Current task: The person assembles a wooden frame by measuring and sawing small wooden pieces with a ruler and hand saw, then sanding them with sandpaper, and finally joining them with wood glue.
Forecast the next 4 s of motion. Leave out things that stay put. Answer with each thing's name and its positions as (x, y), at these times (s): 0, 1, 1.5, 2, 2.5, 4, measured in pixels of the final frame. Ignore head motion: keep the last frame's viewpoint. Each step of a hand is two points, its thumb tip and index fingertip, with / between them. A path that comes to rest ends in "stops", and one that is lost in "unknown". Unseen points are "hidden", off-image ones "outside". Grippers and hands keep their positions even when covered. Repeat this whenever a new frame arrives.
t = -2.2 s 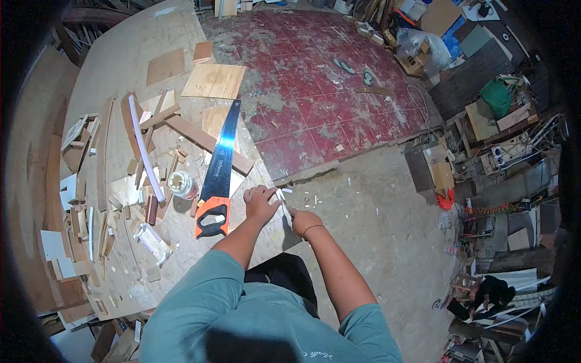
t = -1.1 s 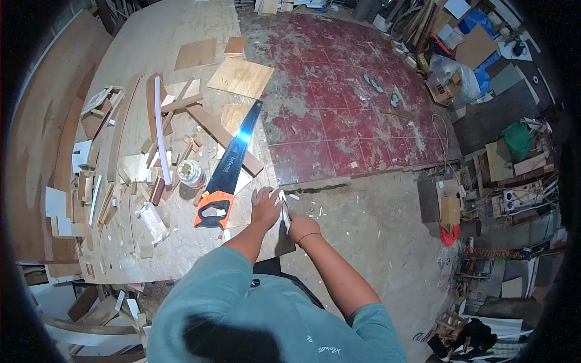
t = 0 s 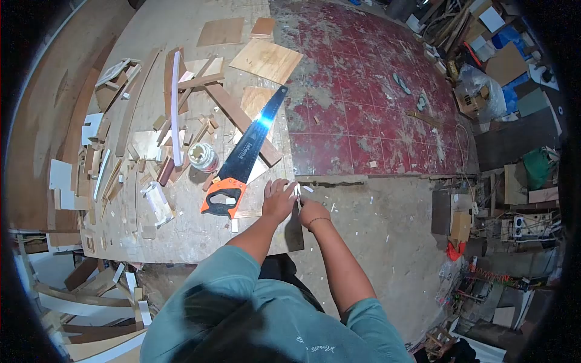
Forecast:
narrow saw blade with black handle: (299, 200) (305, 211) (304, 212) (299, 199) (301, 209) (307, 224)
right hand: (304, 207)/(301, 199) (314, 236)/(310, 224) (313, 238)/(310, 225) (299, 210)/(299, 198) (308, 233)/(306, 219) (312, 264)/(315, 246)

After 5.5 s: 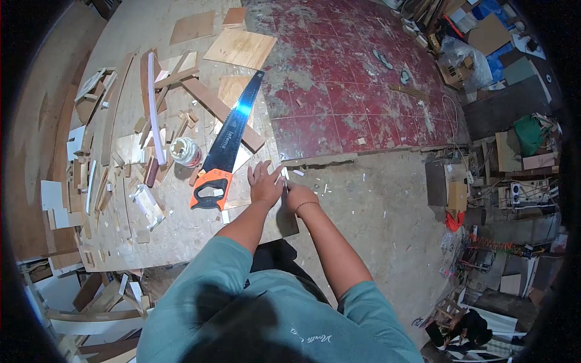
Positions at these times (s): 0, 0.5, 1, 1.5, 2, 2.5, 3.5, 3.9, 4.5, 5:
narrow saw blade with black handle: (286, 184) (285, 187) (286, 191) (286, 190) (286, 193) (286, 196) (241, 167) (239, 198) (265, 196) (223, 197)
small white wooden strip: (283, 174) (284, 174) (286, 179) (286, 180) hidden hidden (250, 175) (223, 168) (201, 190) (239, 250)
left hand: (283, 179)/(281, 167) (282, 177)/(281, 168) (286, 173)/(267, 156) (290, 173)/(261, 152) (289, 174)/(263, 151) (290, 176)/(267, 152) (239, 169)/(250, 173) (213, 164)/(223, 167) (195, 192)/(203, 191) (239, 260)/(238, 247)
right hand: (290, 190)/(288, 186) (288, 198)/(288, 183) (289, 203)/(287, 187) (289, 206)/(288, 188) (289, 213)/(288, 190) (288, 217)/(289, 193) (265, 219)/(260, 197) (259, 228)/(250, 208) (275, 244)/(274, 238) (245, 262)/(247, 258)

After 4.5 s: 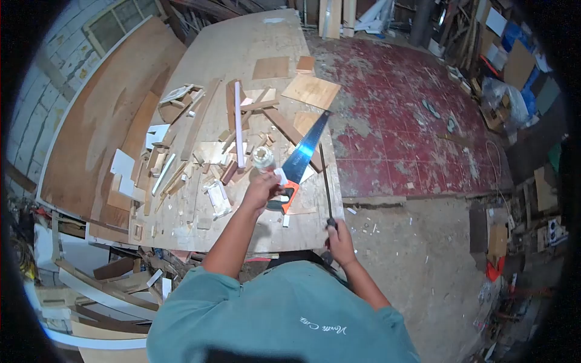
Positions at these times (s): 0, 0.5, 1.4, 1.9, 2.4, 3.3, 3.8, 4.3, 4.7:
narrow saw blade with black handle: (327, 189) (304, 166) (331, 162) (316, 187) (314, 177) (299, 185) (259, 197) (188, 163) (147, 147)
small white wooden strip: (281, 175) (305, 211) (292, 205) (272, 213) (290, 221) (267, 222) (224, 213) (161, 202) (148, 195)
short white wooden piece: hidden hidden (320, 207) (312, 225) (311, 227) (301, 227) (282, 198) stops
left hand: (277, 175)/(282, 177) (303, 219)/(304, 211) (291, 206)/(294, 205) (268, 213)/(274, 209) (287, 224)/(290, 220) (270, 230)/(271, 214) (228, 219)/(226, 207) (157, 203)/(160, 197) (142, 201)/(146, 194)
right hand: (329, 228)/(329, 225) (308, 218)/(309, 220) (322, 212)/(322, 216) (313, 224)/(313, 227) (312, 224)/(312, 227) (299, 223)/(299, 224) (268, 229)/(269, 230) (190, 206)/(193, 201) (151, 194)/(155, 192)

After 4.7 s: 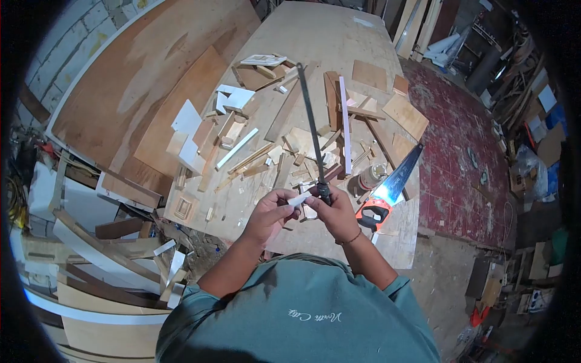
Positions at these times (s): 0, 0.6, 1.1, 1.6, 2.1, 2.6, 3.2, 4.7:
narrow saw blade with black handle: (312, 132) (248, 176) (241, 180) (234, 185) (276, 177) (234, 191) (231, 198) (238, 185)
small white wooden strip: (299, 199) (283, 196) (277, 199) (280, 207) (264, 202) (274, 205) (279, 208) (287, 201)
left hand: (289, 206)/(294, 196) (276, 196)/(292, 179) (270, 197)/(288, 188) (272, 204)/(288, 192) (253, 204)/(272, 194) (264, 210)/(281, 197) (272, 218)/(282, 202) (278, 209)/(288, 198)
right hand: (307, 199)/(307, 196) (295, 201)/(307, 197) (289, 201)/(301, 198) (285, 205)/(297, 202) (317, 200)/(326, 200) (285, 215)/(295, 213) (282, 219)/(291, 213) (287, 211)/(298, 212)

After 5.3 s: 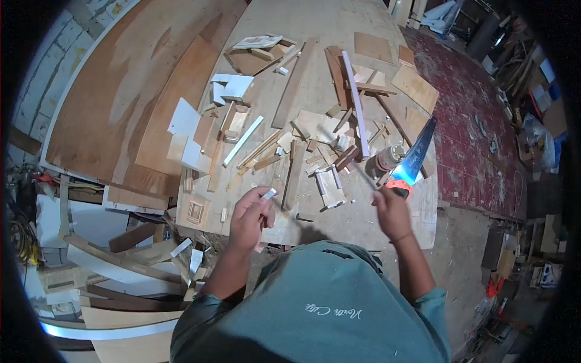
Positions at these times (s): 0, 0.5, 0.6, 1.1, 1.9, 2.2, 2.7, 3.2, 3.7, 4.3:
narrow saw blade with black handle: (360, 170) (365, 176) (365, 176) (378, 180) stops
small white wooden strip: (269, 194) (276, 206) (274, 205) (338, 204) (416, 224) (434, 224) (470, 235) (465, 253) (458, 235) (467, 213)
reddish-brown sandpaper block: (346, 158) (346, 158) (346, 158) (346, 158) (357, 157) (360, 163) (430, 229) (429, 221) (426, 213) (409, 206)
left hand: (262, 197)/(273, 190) (264, 198)/(270, 208) (263, 199)/(268, 208) (326, 202)/(333, 210) (355, 163)/(349, 152) (360, 155)/(346, 151) (427, 232)/(431, 215) (421, 208)/(427, 214) (418, 199)/(425, 208) (407, 197)/(406, 192)
right hand: (376, 193)/(381, 198) (362, 202)/(367, 201) (362, 202)/(368, 197) (334, 213)/(331, 205) (405, 225)/(401, 221) (419, 222)/(413, 218) (442, 231)/(440, 224) (435, 244)/(440, 240) (432, 238)/(433, 233) (445, 210)/(433, 210)

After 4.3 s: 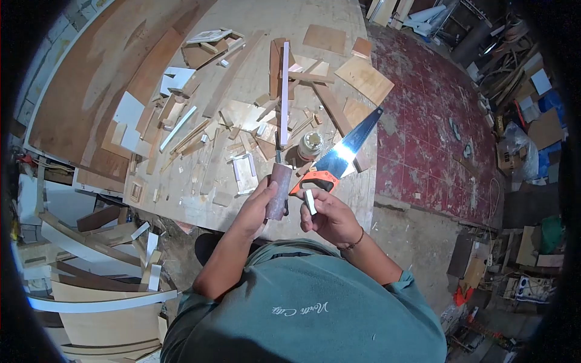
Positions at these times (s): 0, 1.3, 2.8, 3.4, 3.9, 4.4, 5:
small white wooden strip: (310, 202) (268, 203) (268, 203) (268, 203) (268, 203) (276, 199) (287, 193)
short white wooden piece: hidden hidden (284, 213) (302, 217) (301, 187) (297, 202) (295, 192)
reddish-brown sandpaper block: (278, 191) (227, 208) (270, 231) (263, 229) (255, 212) (272, 213) hidden
left hand: (273, 182)/(283, 178) (220, 201)/(228, 200) (259, 227)/(275, 213) (244, 214)/(269, 218) (247, 205)/(254, 205) (267, 214)/(260, 222) (296, 197)/(297, 189)
right hand: (318, 201)/(302, 198) (293, 175)/(294, 167) (288, 221)/(290, 215) (284, 218)/(282, 212) (301, 198)/(298, 190) (296, 208)/(298, 205) (294, 206)/(296, 192)

